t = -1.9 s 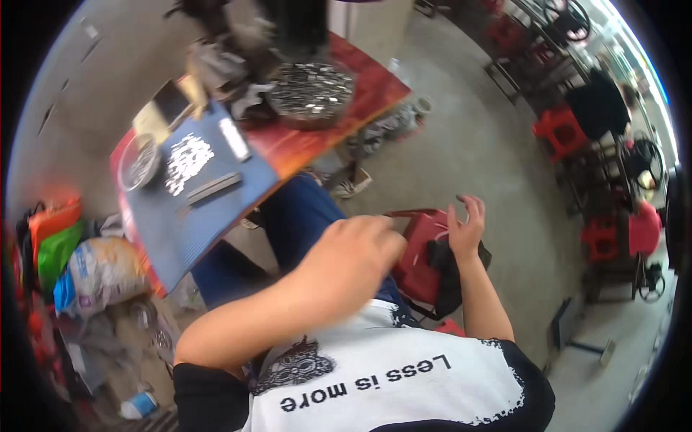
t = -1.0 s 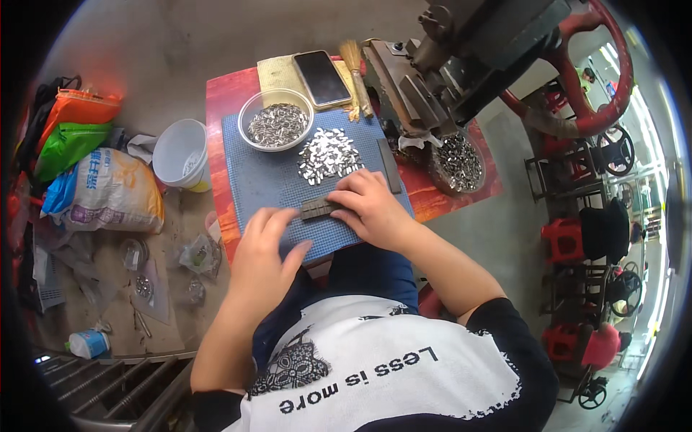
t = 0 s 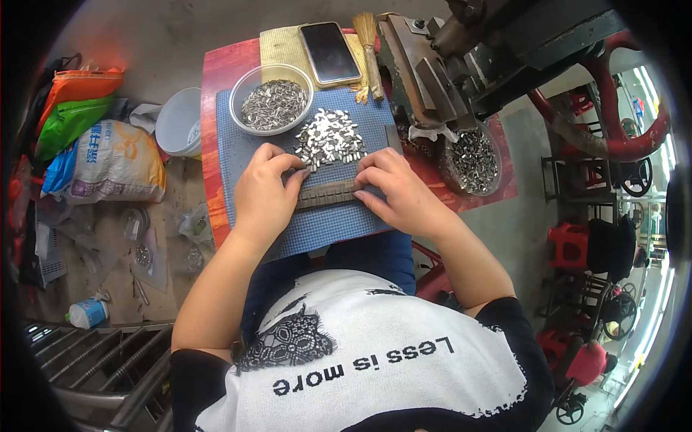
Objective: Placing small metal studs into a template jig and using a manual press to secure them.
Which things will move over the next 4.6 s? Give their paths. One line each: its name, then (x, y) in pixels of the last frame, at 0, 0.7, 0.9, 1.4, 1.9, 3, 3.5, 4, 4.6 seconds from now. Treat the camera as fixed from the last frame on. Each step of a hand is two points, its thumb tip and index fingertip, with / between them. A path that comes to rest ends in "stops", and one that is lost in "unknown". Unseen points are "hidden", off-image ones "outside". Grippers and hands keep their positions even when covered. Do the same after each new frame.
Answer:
dark slotted metal template jig: (328, 193) (328, 193) (328, 193) (328, 193) (328, 193) (328, 193) (328, 193) (328, 193) (306, 202)
left hand: (303, 173)/(299, 168) (300, 175)/(298, 170) (302, 173)/(299, 168) (294, 201)/(291, 194) (295, 194)/(294, 185) (297, 193)/(292, 188) (287, 183)/(286, 176) (300, 201)/(298, 192) (297, 210)/(288, 190)
right hand: (361, 197)/(363, 187) (354, 161)/(354, 152) (350, 166)/(354, 156) (351, 195)/(351, 184) (340, 200)/(341, 191) (339, 194)/(337, 184) (326, 178)/(320, 170) (327, 197)/(327, 187) (322, 168)/(319, 162)

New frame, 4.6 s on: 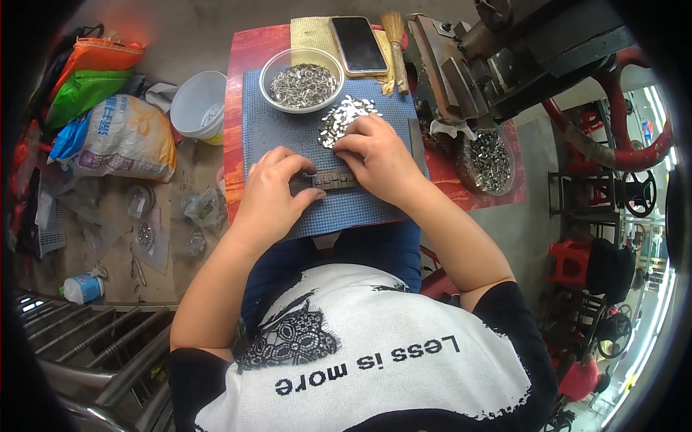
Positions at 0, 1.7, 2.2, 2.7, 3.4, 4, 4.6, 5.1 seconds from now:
dark slotted metal template jig: (330, 179) (338, 176) (346, 178) (348, 172) (338, 182) stops
left hand: (315, 191)/(308, 171) (306, 178)/(291, 154) unknown
right hand: (343, 153)/(341, 146) (372, 165)/(374, 160) (376, 166)/(379, 161) (378, 161)/(381, 156) (375, 166)/(378, 160) (371, 169)/(374, 164) (372, 169)/(374, 163) (370, 136)/(372, 130)

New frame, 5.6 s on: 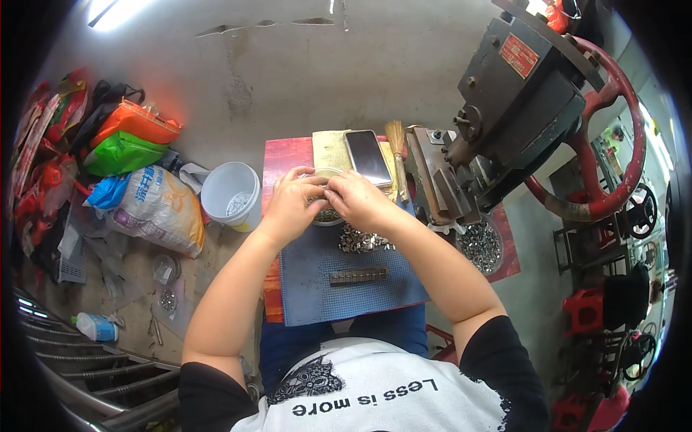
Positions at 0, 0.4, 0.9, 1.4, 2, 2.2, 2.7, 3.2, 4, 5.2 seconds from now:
dark slotted metal template jig: (358, 276) (358, 276) (358, 276) (358, 276) (358, 276) (358, 276) (331, 276) (343, 275) (348, 276) (356, 275)
left hand: (326, 202)/(329, 193) (326, 198)/(330, 187) (327, 197)/(321, 188) (328, 194)/(324, 190) (323, 197)/(323, 190) (314, 209)/(313, 204) (337, 281)/(324, 269) stops
right hand: (324, 194)/(332, 193) (321, 185)/(333, 190) (323, 185)/(328, 186) (325, 180)/(330, 185) (337, 227)/(341, 226) (336, 267)/(341, 259) (336, 268)/(340, 258) (349, 270)/(352, 261) (363, 269)/(365, 260) (379, 267)/(384, 260)

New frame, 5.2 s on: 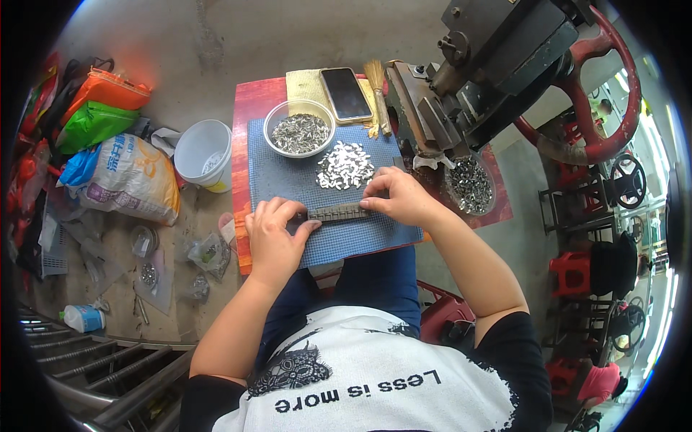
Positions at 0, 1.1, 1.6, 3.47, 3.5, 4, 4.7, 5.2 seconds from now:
dark slotted metal template jig: (336, 213) (338, 212) (329, 218) (434, 126) (434, 126) (438, 123) (433, 110) (431, 110)
flat gray metal cover bar: (399, 164) (403, 176) (330, 212) (448, 119) (448, 119) (454, 116) (446, 104) (443, 103)
left hand: (316, 224)/(303, 216) (311, 222)/(299, 213) (306, 214)/(304, 211) (441, 156)/(411, 86) (441, 156)/(410, 86) (441, 156)/(408, 81) (436, 133)/(400, 62) (437, 128)/(399, 60)
right hand: (362, 207)/(367, 200) (397, 187)/(409, 181) (353, 217)/(347, 202) (449, 116)/(447, 121) (448, 116)/(446, 121) (483, 113)/(494, 112) (612, 103)/(612, 112) (597, 129)/(600, 133)

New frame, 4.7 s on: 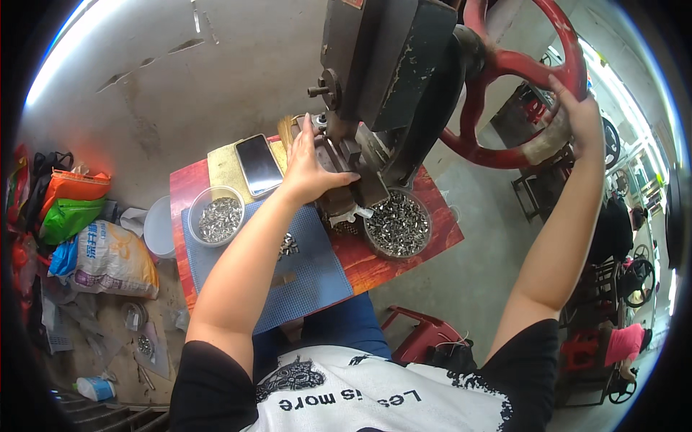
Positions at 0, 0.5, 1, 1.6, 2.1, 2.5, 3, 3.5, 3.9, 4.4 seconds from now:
dark slotted metal template jig: (341, 159) (340, 158) (343, 174) (346, 177) (346, 174) (413, 208) (413, 218) (262, 287) (267, 285) (273, 285)
flat gray metal cover bar: (342, 154) (342, 153) (344, 170) (347, 173) (348, 170) (348, 179) (316, 243) (295, 236) stops
left hand: (352, 180)/(302, 117) (352, 174)/(302, 113) (364, 207)/(303, 140) (364, 208)/(306, 136) (363, 201)/(303, 132) (396, 245)/(385, 166) (323, 263)/(305, 209) (250, 271)/(240, 257) (255, 292)/(249, 282) (262, 262)/(263, 254)
right hand: (548, 76)/(552, 86) (536, 116)/(542, 117) (532, 115)/(536, 119) (372, 175)/(366, 161) (368, 170)/(366, 157) (408, 210)/(411, 207) (412, 202)/(398, 206) (278, 290)/(273, 274) (279, 261)/(281, 255) (298, 264)/(296, 257)

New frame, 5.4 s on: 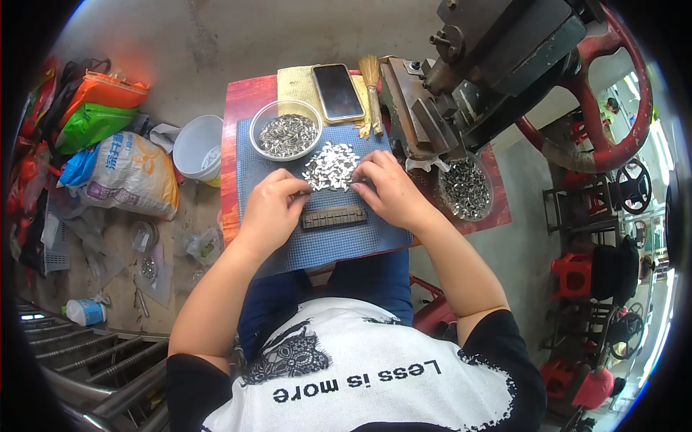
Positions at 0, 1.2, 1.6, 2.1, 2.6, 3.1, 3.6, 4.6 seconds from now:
left hand: (307, 199)/(307, 193) (304, 209)/(302, 206) (310, 222)/(307, 215) (311, 201)/(313, 195) (325, 193)/(322, 187) (313, 199)/(311, 192) (320, 222)/(316, 214) (296, 211)/(286, 189)
right hand: (357, 188)/(360, 180) (335, 181)/(336, 173) (350, 219)/(349, 212) (336, 189)/(339, 183) (346, 205)/(347, 196) (346, 217)/(345, 209) (351, 188)/(354, 183) (362, 193)/(363, 190)

